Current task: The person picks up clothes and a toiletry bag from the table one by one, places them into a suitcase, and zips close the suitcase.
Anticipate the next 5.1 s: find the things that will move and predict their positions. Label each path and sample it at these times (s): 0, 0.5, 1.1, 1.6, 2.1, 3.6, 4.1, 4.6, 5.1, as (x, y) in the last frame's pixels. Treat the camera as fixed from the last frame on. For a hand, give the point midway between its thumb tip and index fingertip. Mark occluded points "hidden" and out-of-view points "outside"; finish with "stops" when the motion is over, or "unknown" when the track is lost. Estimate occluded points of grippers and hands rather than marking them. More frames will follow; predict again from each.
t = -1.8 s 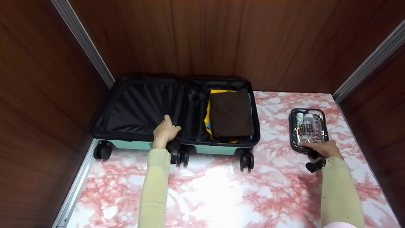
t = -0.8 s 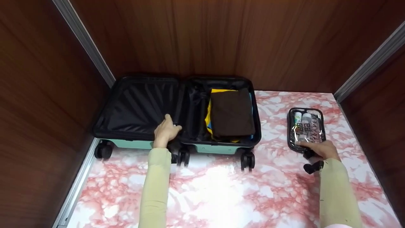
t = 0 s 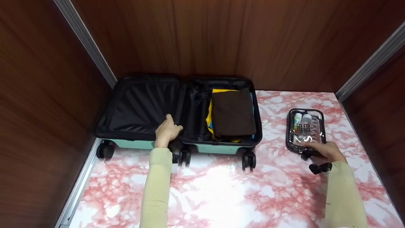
clear toiletry bag with black trim: (306, 130) (307, 128) (304, 125) (302, 125) (302, 125) (303, 124) stops
right hand: (307, 143) (311, 138) (311, 131) (312, 132) (312, 132) (315, 127) stops

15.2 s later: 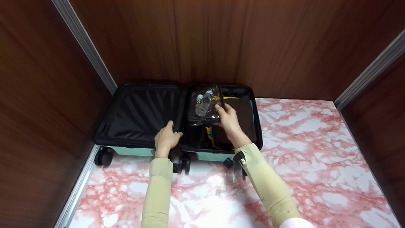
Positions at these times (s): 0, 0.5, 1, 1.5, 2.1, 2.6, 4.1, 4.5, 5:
clear toiletry bag with black trim: (205, 106) (201, 109) (199, 111) (198, 113) (199, 116) (199, 118) stops
right hand: (220, 102) (212, 107) (211, 108) (209, 111) (210, 115) (214, 117) (217, 127) stops

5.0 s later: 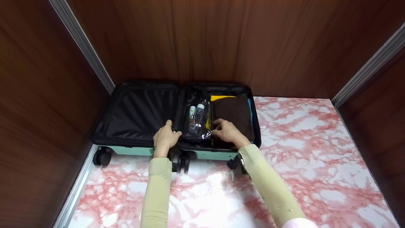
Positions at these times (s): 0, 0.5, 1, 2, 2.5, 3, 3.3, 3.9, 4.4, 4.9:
left hand: (179, 125) (180, 125) (180, 126) (180, 125) (180, 125) (178, 123) (171, 123) (144, 119) (117, 124) (105, 134)
right hand: (216, 125) (222, 121) (235, 115) (261, 127) (258, 132) (257, 136) stops

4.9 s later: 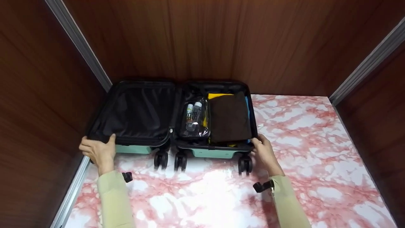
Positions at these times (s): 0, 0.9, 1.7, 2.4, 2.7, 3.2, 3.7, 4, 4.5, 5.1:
mint green wheeled suitcase: (176, 118) (175, 119) (175, 119) (175, 118) (174, 113) (174, 109) (175, 106) stops
left hand: (102, 133) (111, 142) (117, 141) (112, 135) (106, 126) (107, 116) (113, 109) (117, 108) (122, 107) (128, 106)

